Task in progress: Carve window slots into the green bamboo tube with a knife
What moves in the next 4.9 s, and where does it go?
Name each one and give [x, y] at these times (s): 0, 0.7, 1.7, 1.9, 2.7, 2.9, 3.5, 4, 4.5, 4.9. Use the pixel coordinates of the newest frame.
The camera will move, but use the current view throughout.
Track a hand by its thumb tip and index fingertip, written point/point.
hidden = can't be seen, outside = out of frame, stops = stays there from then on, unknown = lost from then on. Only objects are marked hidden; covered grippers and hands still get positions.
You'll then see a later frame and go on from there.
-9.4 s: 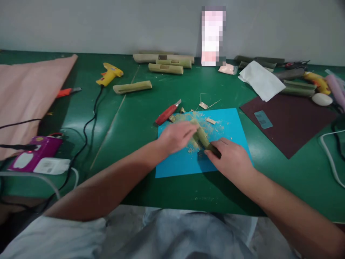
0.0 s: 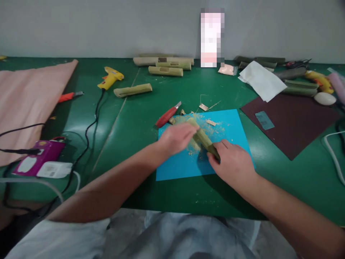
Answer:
small thin scraping piece: hidden hidden hidden [203, 137] [204, 142] [203, 139] [197, 131] [192, 124] [187, 118] [199, 135]
left hand: [195, 133]/[199, 131] [196, 136]/[201, 133] [195, 136]/[200, 133] [197, 136]/[201, 133] [197, 140]/[203, 136] [195, 138]/[200, 134] [194, 134]/[199, 132] [193, 132]/[197, 131] [190, 127]/[194, 126] [194, 133]/[199, 132]

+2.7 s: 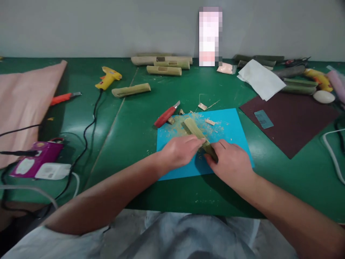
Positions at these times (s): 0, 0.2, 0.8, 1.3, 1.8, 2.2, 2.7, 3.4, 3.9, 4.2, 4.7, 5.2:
small thin scraping piece: [204, 141] [202, 138] [196, 130] [192, 123] [187, 118] [199, 134] hidden hidden [193, 129] [189, 125] [191, 120] [191, 119]
left hand: [197, 139]/[202, 136] [195, 137]/[199, 133] [194, 133]/[198, 131] [192, 131]/[196, 130] [189, 127]/[194, 125] [194, 132]/[198, 131] [193, 132]/[197, 130] [194, 135]/[198, 133] [191, 132]/[196, 129] [189, 127]/[192, 125] [190, 121]/[193, 120] [190, 121]/[194, 119]

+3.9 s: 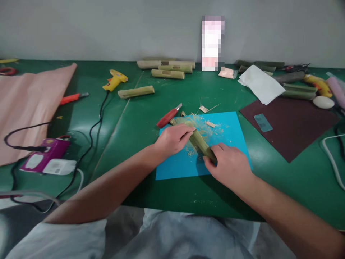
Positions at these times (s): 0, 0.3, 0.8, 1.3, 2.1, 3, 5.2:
green bamboo tube with slot: [201, 143] [201, 142] [202, 138] [201, 138] [202, 136] [203, 137] [198, 142]
small thin scraping piece: [193, 131] [190, 127] [191, 122] [192, 121] [187, 120] [188, 121] [183, 120]
left hand: [192, 133]/[196, 130] [189, 129]/[193, 127] [191, 123]/[193, 122] [190, 123]/[194, 121] [185, 124]/[190, 120] [187, 123]/[191, 120] [180, 127]/[186, 122]
right hand: [208, 156]/[214, 157] [211, 153]/[216, 153] [210, 152]/[217, 151] [210, 151]/[214, 148] stops

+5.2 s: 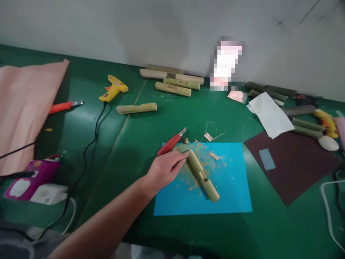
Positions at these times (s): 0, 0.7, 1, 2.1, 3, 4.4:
small thin scraping piece: [187, 152] [186, 156] [186, 157] [192, 153] [192, 155] [192, 157]
left hand: [184, 160]/[190, 155] [183, 160]/[188, 156] [185, 160]/[189, 155] [190, 156]/[194, 152] [190, 160]/[194, 155] [192, 159]/[196, 155]

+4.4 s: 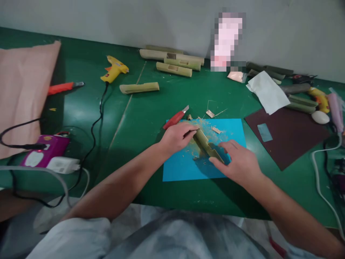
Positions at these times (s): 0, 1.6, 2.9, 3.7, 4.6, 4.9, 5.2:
small thin scraping piece: [196, 130] [196, 129] hidden [199, 128] [200, 128] [199, 127] [207, 139]
right hand: [212, 155]/[219, 144] [210, 157]/[217, 154] [211, 155]/[217, 154] [213, 153]/[218, 151] stops

